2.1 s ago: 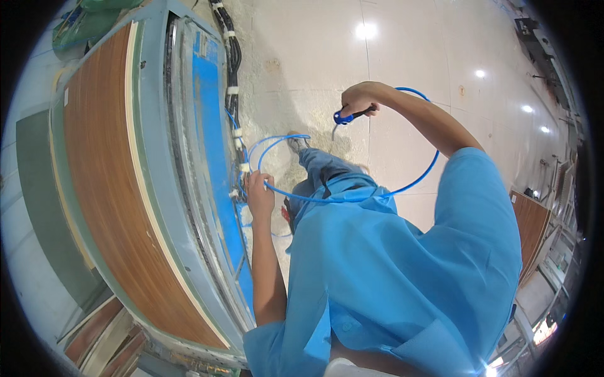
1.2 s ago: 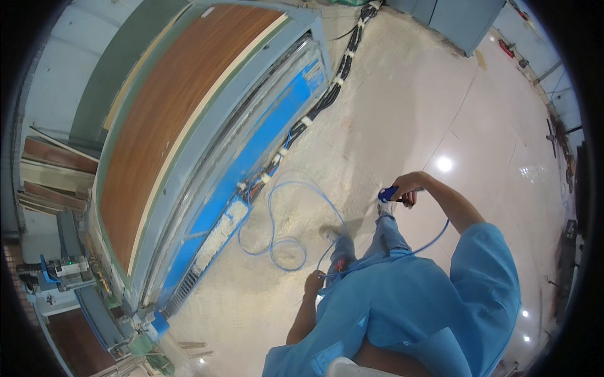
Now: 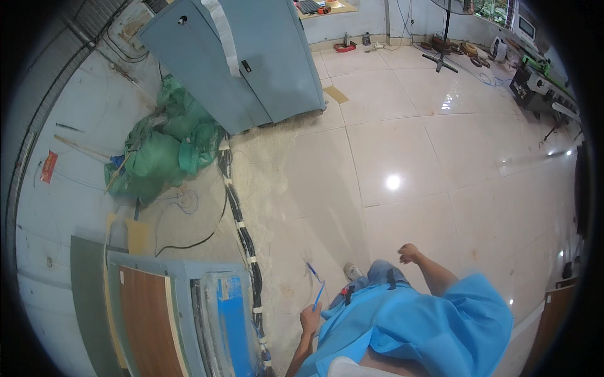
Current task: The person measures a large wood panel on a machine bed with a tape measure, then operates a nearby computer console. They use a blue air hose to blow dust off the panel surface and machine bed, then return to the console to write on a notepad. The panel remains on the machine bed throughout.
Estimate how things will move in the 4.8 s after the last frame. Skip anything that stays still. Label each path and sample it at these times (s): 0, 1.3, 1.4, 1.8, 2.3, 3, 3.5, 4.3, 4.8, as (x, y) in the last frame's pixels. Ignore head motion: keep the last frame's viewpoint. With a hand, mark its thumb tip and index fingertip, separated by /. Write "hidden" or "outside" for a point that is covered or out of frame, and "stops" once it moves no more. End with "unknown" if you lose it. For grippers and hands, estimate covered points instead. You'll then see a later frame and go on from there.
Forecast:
blue air hose with blow gun: (314, 273) (288, 210) stops
left hand: (320, 304)/(318, 312) (292, 232)/(294, 235) (290, 230)/(292, 233) (269, 200)/(273, 202) (259, 195)/(263, 198) (249, 197)/(253, 199) (245, 188)/(249, 191) (245, 182)/(248, 185) (245, 181)/(248, 183)
right hand: (399, 252)/(399, 256) (358, 182)/(357, 181) (350, 177)/(352, 176) (320, 151)/(323, 155) (288, 140)/(293, 142) (237, 42)/(247, 38) (236, 43)/(237, 45) (242, 46)/(242, 50) (244, 51)/(244, 56)

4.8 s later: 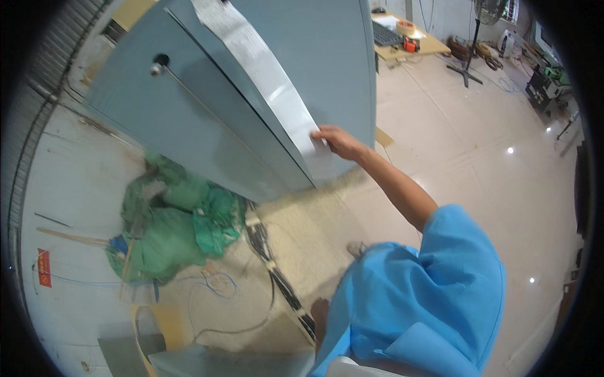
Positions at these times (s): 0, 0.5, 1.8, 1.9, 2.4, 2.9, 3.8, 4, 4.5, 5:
long white strip of paper labels: (269, 80) (295, 124) (262, 57) stops
left hand: (320, 297)/(321, 295) (326, 309)/(326, 307) (361, 332)/(363, 331) (360, 329)/(361, 327) (325, 318)/(326, 316) (342, 321)/(345, 320) (362, 274)/(362, 275) (384, 264)/(386, 267) (390, 216)/(390, 218) (408, 141)/(410, 145)
right hand: (311, 132)/(306, 136) (320, 171)/(316, 172) (346, 258)/(349, 257) (337, 248)/(341, 246) (291, 249)/(296, 250) (402, 230)/(405, 232) (413, 207)/(413, 207) (429, 195)/(429, 199) (449, 114)/(447, 116) (429, 35)/(423, 28)

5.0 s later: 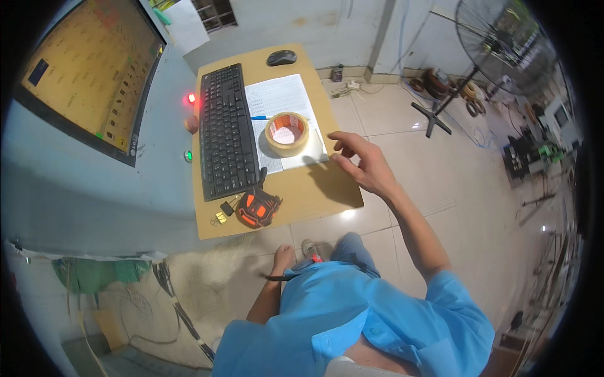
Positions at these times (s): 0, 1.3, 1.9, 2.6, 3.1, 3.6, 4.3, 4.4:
roll of clear tape with orange core: (287, 133) (296, 142) (294, 147) (292, 147) (294, 147) (295, 143) (296, 138) (297, 136)
blue pen: (260, 118) (260, 118) (260, 118) (281, 98) (280, 99) (278, 96) stops
left hand: (291, 245)/(293, 248) (319, 157)/(289, 155) (314, 166)/(291, 165) (310, 171)/(290, 170) (311, 172)/(289, 170) (312, 171)/(289, 168) (311, 166)/(289, 165) (311, 166)/(287, 164)
right hand: (337, 157)/(331, 138) (317, 137)/(301, 133) (287, 113)/(275, 108) (285, 102)/(277, 102) (282, 103)/(277, 101) (284, 105)/(278, 99) stops

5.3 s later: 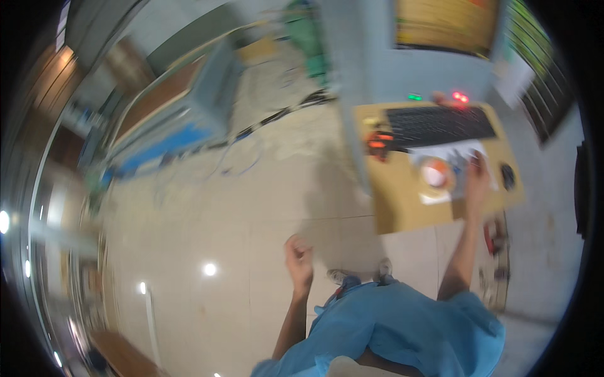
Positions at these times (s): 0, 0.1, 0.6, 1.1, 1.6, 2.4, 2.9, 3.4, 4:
left hand: (306, 249)/(298, 237) (300, 249)/(293, 239) (255, 258)/(267, 246) (234, 309)/(241, 309) (259, 304)/(265, 301) (207, 319)/(214, 317) (195, 335)/(200, 332) (189, 363)/(195, 361) (153, 349)/(158, 348)
right hand: (472, 157)/(474, 150) (472, 153)/(471, 145) (248, 271)/(241, 264) (240, 229)/(242, 224) (209, 254)/(213, 252) (212, 259)/(213, 258) (154, 291)/(156, 290) (180, 299)/(180, 297) (147, 313)/(149, 312)

